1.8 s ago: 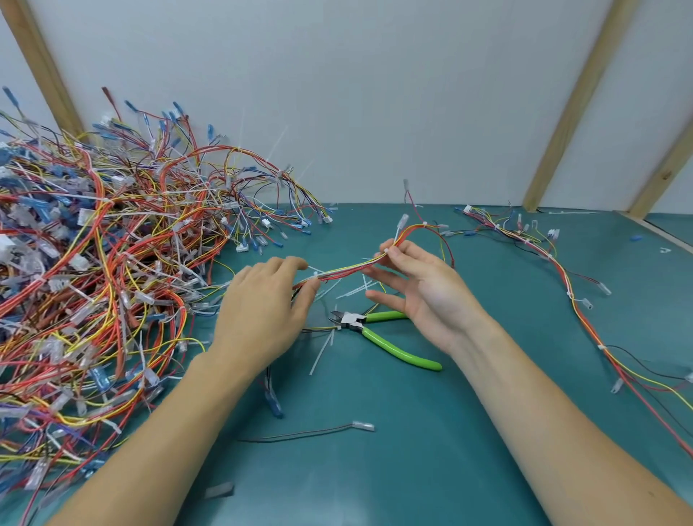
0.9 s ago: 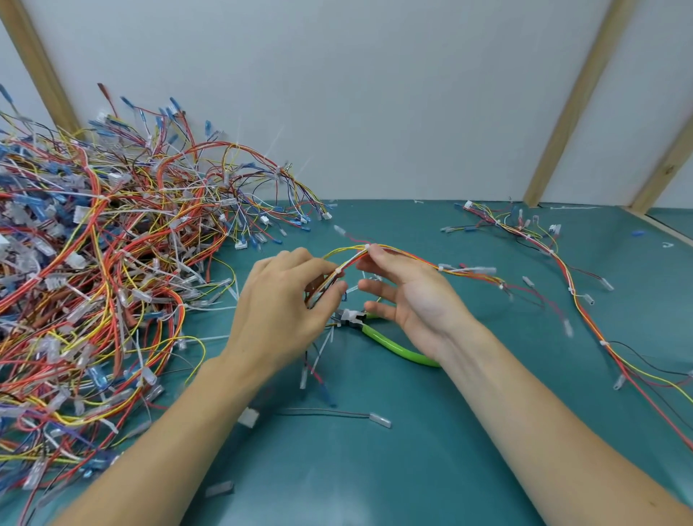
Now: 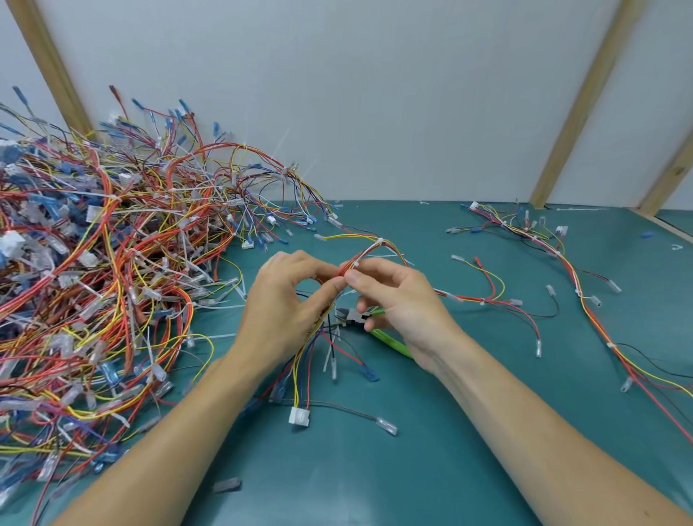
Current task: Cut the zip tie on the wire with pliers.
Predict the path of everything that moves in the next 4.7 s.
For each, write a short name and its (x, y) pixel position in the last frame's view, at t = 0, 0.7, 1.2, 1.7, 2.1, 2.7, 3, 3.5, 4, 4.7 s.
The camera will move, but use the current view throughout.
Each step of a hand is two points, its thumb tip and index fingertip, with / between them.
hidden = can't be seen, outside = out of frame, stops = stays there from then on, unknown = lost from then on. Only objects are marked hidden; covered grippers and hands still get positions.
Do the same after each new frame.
multicolored wire harness: (374, 247) (386, 246) (384, 251) (366, 250) (364, 257) (374, 252) (395, 243) (411, 224) (381, 237) (317, 272)
green-handled cutting pliers: (378, 332) (378, 332) (378, 332) (378, 332) (378, 332) (378, 332) (378, 332) (378, 332) (378, 332) (395, 349)
left hand: (345, 280)/(344, 276) (311, 257)/(306, 266) (337, 271)/(347, 294) (346, 278)/(350, 287) (341, 278)/(347, 280) (297, 260)/(311, 251) (317, 289)/(316, 251) (333, 291)/(342, 296) (359, 301)/(349, 305) (282, 251)/(294, 259)
right hand: (346, 273)/(342, 273) (389, 246)/(389, 241) (397, 242)/(398, 238) (362, 262)/(360, 276) (350, 266)/(356, 291) (372, 258)/(369, 264) (410, 245)/(428, 257) (451, 240)/(466, 240) (411, 233)/(423, 245) (377, 356)/(382, 333)

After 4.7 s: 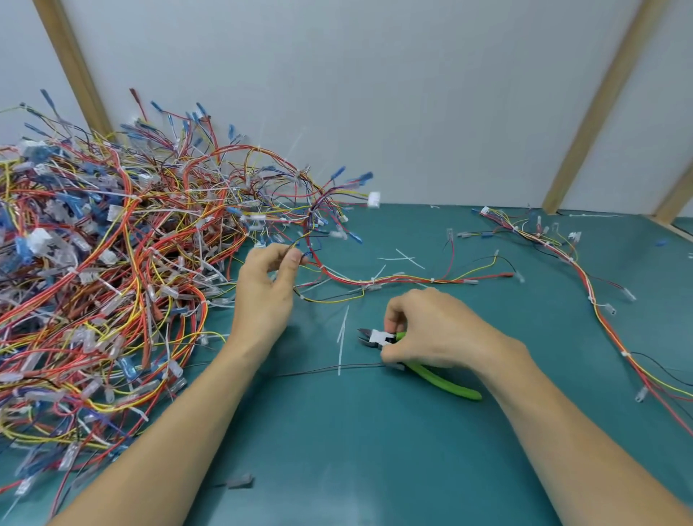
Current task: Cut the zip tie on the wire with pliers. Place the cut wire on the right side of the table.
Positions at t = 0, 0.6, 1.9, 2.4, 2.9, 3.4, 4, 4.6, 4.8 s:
multicolored wire harness: (330, 273) (339, 280) (348, 287) (516, 255) (533, 279) (524, 269) stops
green-handled cutting pliers: (406, 352) (385, 357) stops
left hand: (295, 252)/(307, 260) (323, 268)/(325, 291) (309, 239)/(340, 242) (352, 275)/(363, 261) (350, 295)/(360, 285) (345, 304)/(350, 298) (334, 278)/(326, 255) (242, 175)/(243, 141) (244, 178)/(233, 151)
right hand: (387, 358)/(393, 335) (377, 295)/(375, 267) (337, 291)/(333, 313) (516, 210)/(509, 233) (540, 257)/(548, 244) (428, 221)/(448, 199) (367, 274)/(364, 283) stops

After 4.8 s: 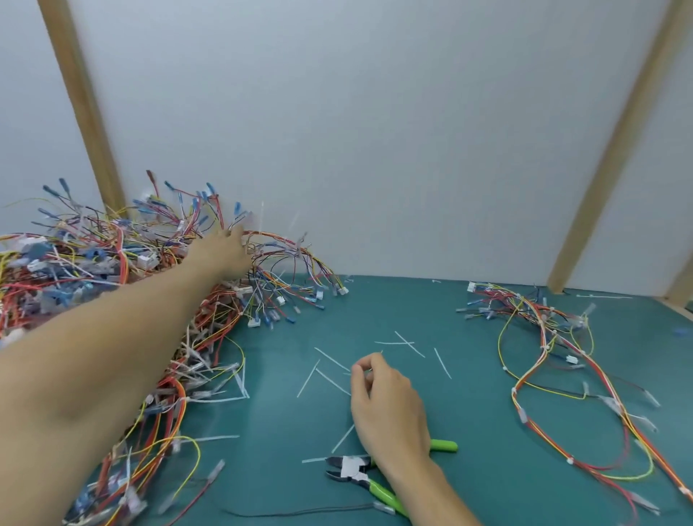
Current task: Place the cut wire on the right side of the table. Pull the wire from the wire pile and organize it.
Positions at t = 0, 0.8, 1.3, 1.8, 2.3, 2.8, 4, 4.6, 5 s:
multicolored wire harness: (265, 235) (299, 195) (315, 306) (263, 272) (292, 237) (293, 279) (302, 283) (306, 298) (307, 301)
left hand: (245, 255)/(236, 228) (297, 160)/(304, 170) (304, 324)/(325, 305) (206, 298)/(202, 276) (231, 298)/(197, 312) (243, 286)/(234, 291) (188, 311)/(182, 309) (216, 295)/(217, 297) (204, 271)/(209, 271)
right hand: (360, 364)/(357, 376) (367, 357)/(363, 380) (328, 294)/(285, 320) (284, 258)/(260, 273) (360, 235)/(327, 233) (232, 277)/(242, 272) (283, 269)/(269, 267) (286, 285)/(266, 282) (284, 284)/(265, 292)

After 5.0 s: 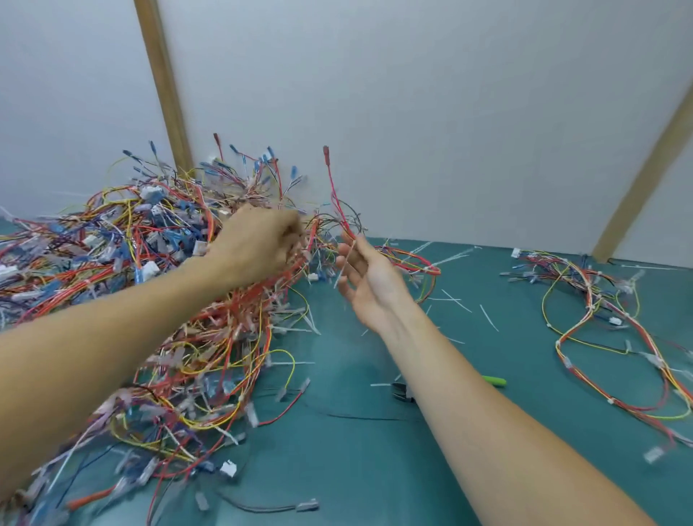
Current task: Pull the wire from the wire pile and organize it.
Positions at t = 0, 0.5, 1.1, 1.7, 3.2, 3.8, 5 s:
multicolored wire harness: (379, 251) (370, 259) (378, 219) (367, 262) (369, 257) (363, 250) (396, 289)
left hand: (285, 222)/(289, 222) (300, 274)/(298, 252) (290, 283)/(283, 268) (310, 267)/(289, 284) (301, 249)/(297, 256) (291, 197)/(284, 205) (280, 268)/(297, 240)
right hand: (353, 237)/(339, 243) (294, 255)/(299, 256) (334, 198)/(315, 203) (297, 251)/(300, 267) (297, 294)/(299, 285) (303, 260)/(321, 232) (403, 310)/(402, 325)

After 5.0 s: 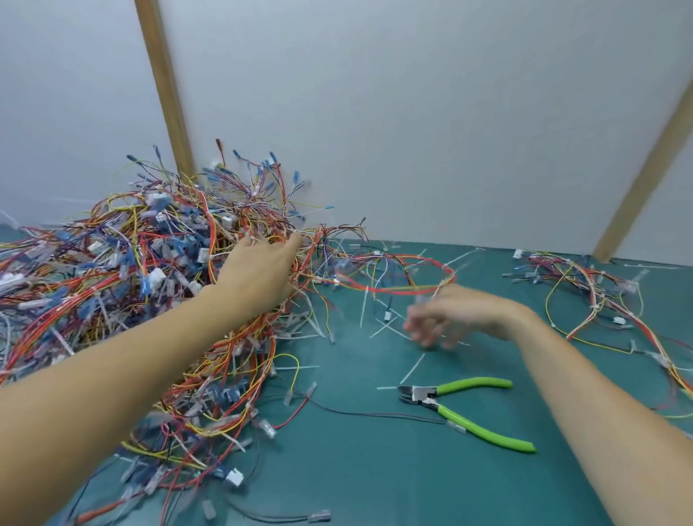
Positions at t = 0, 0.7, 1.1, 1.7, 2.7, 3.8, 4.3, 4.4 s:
multicolored wire harness: (401, 291) (413, 324) (432, 290) (431, 359) (456, 271) (462, 273) (483, 275) (483, 273)
left hand: (284, 272)/(300, 243) (307, 284)/(317, 296) (321, 289)/(317, 291) (330, 304)/(310, 313) (323, 281)/(313, 291) (298, 267)/(287, 284) (230, 227)/(204, 235) (261, 231)/(238, 201)
right hand: (408, 312)/(406, 327) (444, 205)/(449, 226) (530, 240)/(511, 242) (483, 291)/(471, 288) (361, 253)/(355, 273) (362, 240)/(374, 260) (420, 245)/(414, 259) (408, 244)/(406, 253)

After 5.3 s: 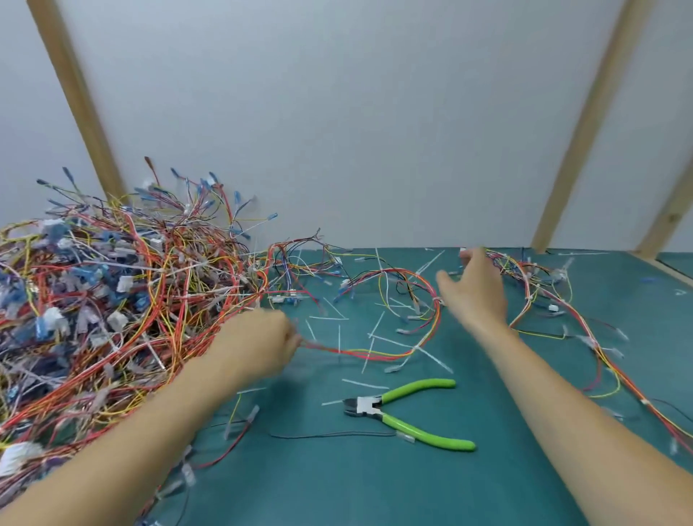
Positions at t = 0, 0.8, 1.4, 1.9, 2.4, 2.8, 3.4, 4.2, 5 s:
multicolored wire harness: (422, 336) (383, 345) (360, 373) (371, 382) (377, 364) (376, 363) (357, 352) (393, 353) (399, 352)
left hand: (298, 332)/(279, 345) (340, 291)/(356, 305) (345, 318)/(344, 329) (364, 328)/(371, 329) (361, 329)/(361, 313) (358, 327)/(355, 319) (364, 325)/(350, 325) (352, 321)/(361, 335) (352, 349)/(354, 343)
right hand: (440, 272)/(455, 263) (386, 303)/(395, 320) (423, 290)/(400, 307) (382, 310)/(369, 306) (401, 307)/(392, 302) (388, 307)/(379, 320) (365, 336)/(365, 303) (394, 310)/(374, 324) (391, 306)/(372, 307)

